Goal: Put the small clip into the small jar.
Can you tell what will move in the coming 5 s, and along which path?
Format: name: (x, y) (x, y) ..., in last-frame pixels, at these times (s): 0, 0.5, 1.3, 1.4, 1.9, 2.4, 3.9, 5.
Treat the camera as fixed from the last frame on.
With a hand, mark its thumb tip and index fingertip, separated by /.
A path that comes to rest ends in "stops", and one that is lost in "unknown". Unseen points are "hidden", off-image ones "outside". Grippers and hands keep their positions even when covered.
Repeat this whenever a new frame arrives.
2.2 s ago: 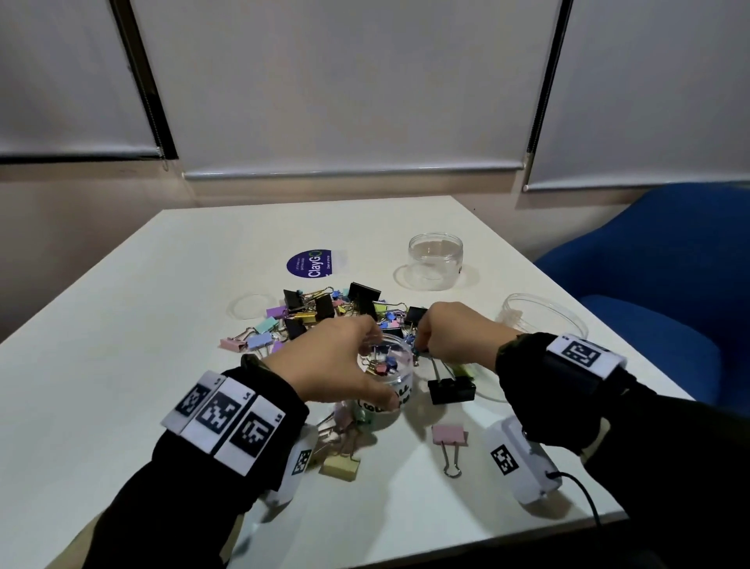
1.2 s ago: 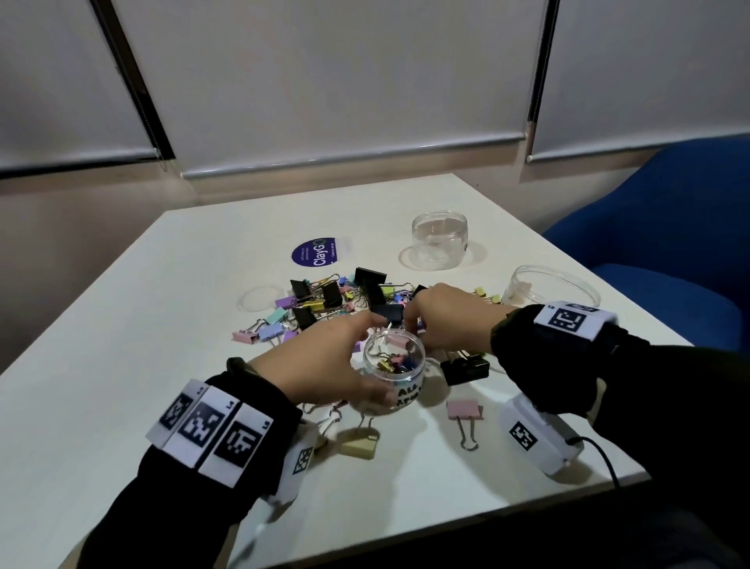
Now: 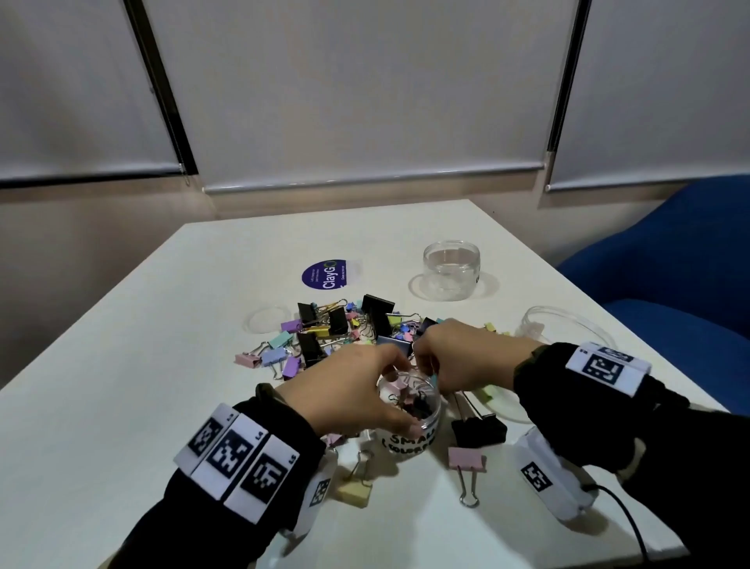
small clear labelled jar: (409, 414) (402, 414) (411, 393) (418, 388) (414, 382) (395, 374) (378, 371) (380, 374)
left hand: (425, 427)/(415, 359) (369, 423)/(366, 370) (352, 344)/(347, 334) (346, 346)/(346, 333) (328, 341)/(339, 338) (327, 339)/(334, 332) (329, 311)/(342, 326) (382, 342)/(378, 340)
right hand: (437, 375)/(426, 376) (406, 427)/(373, 356) (407, 415)/(397, 354) (416, 402)/(407, 350) (411, 395)/(398, 346) (403, 406)/(373, 346) (391, 394)/(364, 347) (391, 391)/(385, 360)

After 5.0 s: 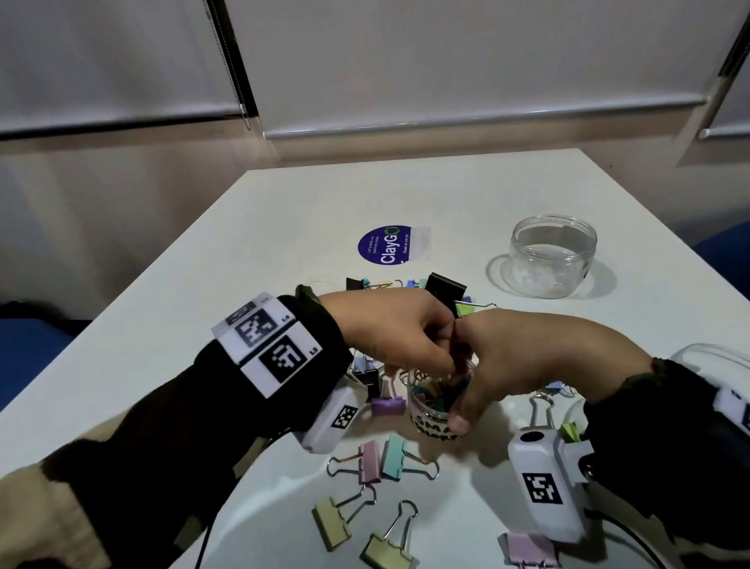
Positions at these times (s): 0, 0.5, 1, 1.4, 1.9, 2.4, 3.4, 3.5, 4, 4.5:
left hand: (444, 363)/(439, 359) (409, 294)/(415, 289) (416, 317)/(422, 298) (413, 325)/(419, 308) (409, 303)/(414, 300) (419, 327)/(429, 317) (412, 280)/(410, 271) (407, 268)/(403, 262) (411, 299)/(411, 290) (408, 298)/(403, 302)
right hand: (449, 435)/(445, 384) (446, 432)/(443, 371) (448, 432)/(448, 373) (447, 430)/(446, 370) stops

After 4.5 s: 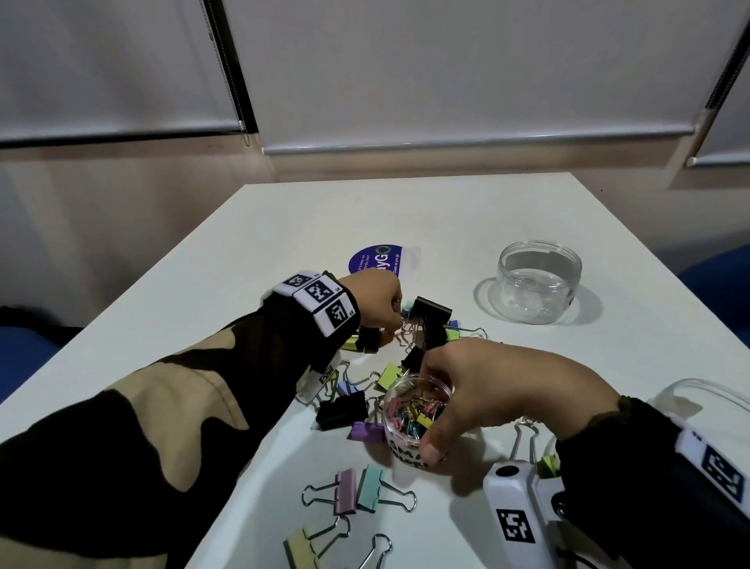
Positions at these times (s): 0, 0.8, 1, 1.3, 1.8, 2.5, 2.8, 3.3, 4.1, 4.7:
left hand: (395, 320)/(389, 323) (398, 340)/(403, 330) (399, 344)/(418, 332) (403, 344)/(404, 336) (412, 368)/(407, 363) (389, 296)/(405, 292) (409, 296)/(424, 282) (421, 310)/(422, 306) (421, 307)/(442, 307) (401, 306)/(399, 297)

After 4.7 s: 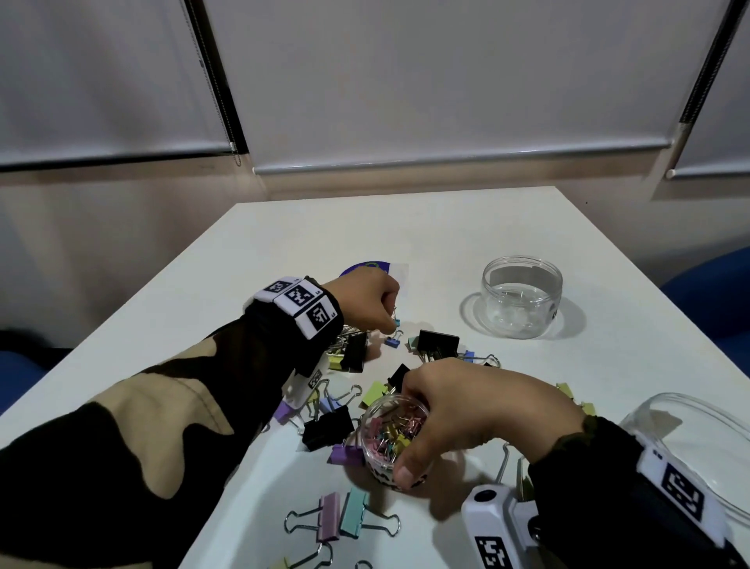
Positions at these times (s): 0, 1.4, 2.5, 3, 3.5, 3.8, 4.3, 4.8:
small light blue binder clip: hidden hidden hidden hidden (336, 321) (336, 323) (306, 315) hidden
left hand: (387, 324)/(384, 315) (409, 345)/(384, 338) (362, 353)/(384, 351) (322, 323)/(337, 317) (330, 313)/(343, 302) (336, 329)/(338, 322) (300, 317)/(303, 315) (310, 354)/(291, 350)

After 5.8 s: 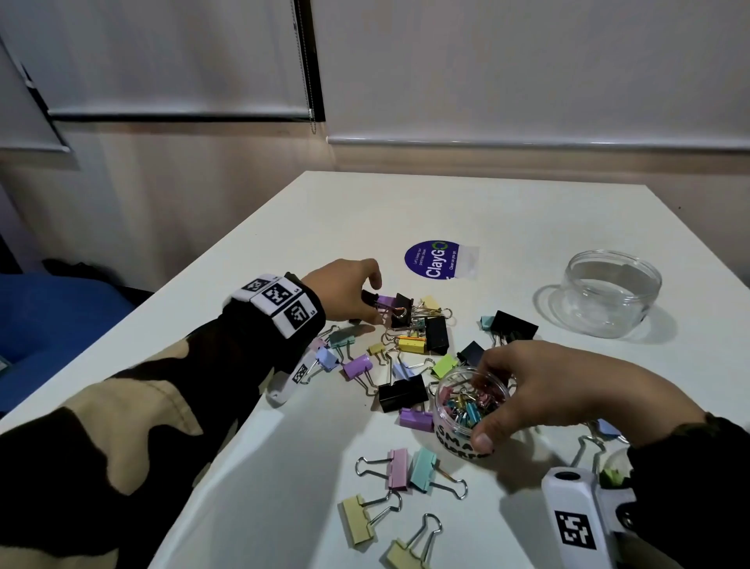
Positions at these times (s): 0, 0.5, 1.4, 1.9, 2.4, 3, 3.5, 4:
small yellow binder clip: (376, 348) (383, 352) hidden hidden (477, 353) hidden hidden hidden
large black binder clip: (436, 336) (436, 336) (436, 336) (436, 336) (440, 336) (443, 336) (439, 335) (397, 314)
left hand: (381, 315)/(379, 289) (380, 358)/(395, 338) (389, 316)/(383, 312) (415, 285)/(413, 294) (498, 307)/(489, 362) (419, 338)/(441, 318) (423, 351)/(444, 323) (387, 329)/(405, 303)

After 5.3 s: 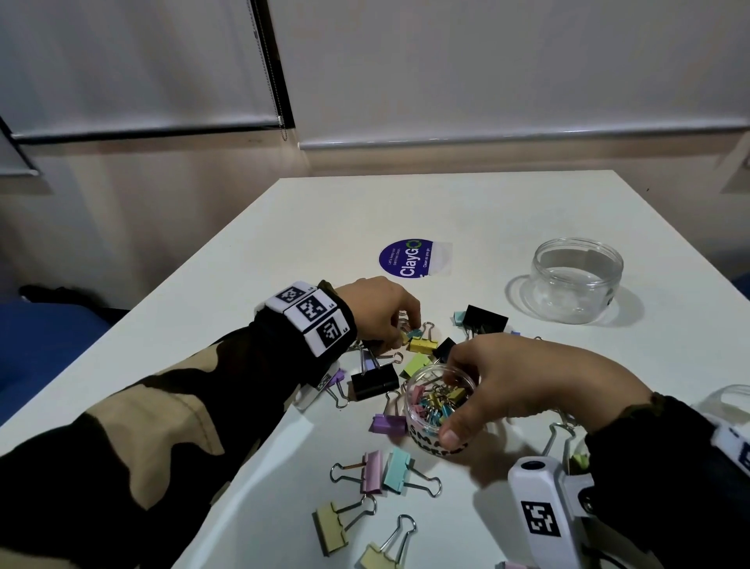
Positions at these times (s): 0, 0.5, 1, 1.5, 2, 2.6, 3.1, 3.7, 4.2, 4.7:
small clear labelled jar: (438, 409) (439, 409) (438, 409) (438, 410) (435, 416) (432, 415) (424, 417) (292, 424) (299, 449) (307, 448)
small teal binder clip: (414, 333) (414, 320) (383, 293) hidden hidden hidden hidden hidden hidden hidden
left hand: (403, 338)/(418, 327) (406, 324)/(410, 317) (404, 290)/(394, 295) (405, 336)/(385, 329) (436, 376)/(436, 374) (437, 425)/(434, 347) (448, 441)/(437, 361) (316, 436)/(297, 366) (320, 451)/(311, 374) (325, 451)/(311, 386)
right hand: (438, 447)/(445, 387) (437, 446)/(446, 389) (435, 446)/(443, 389) (435, 443)/(443, 387) (438, 449)/(447, 399) (438, 375)/(447, 335) (544, 389)/(531, 391) (540, 434)/(512, 425) (545, 453)/(530, 434) (536, 440)/(525, 414)

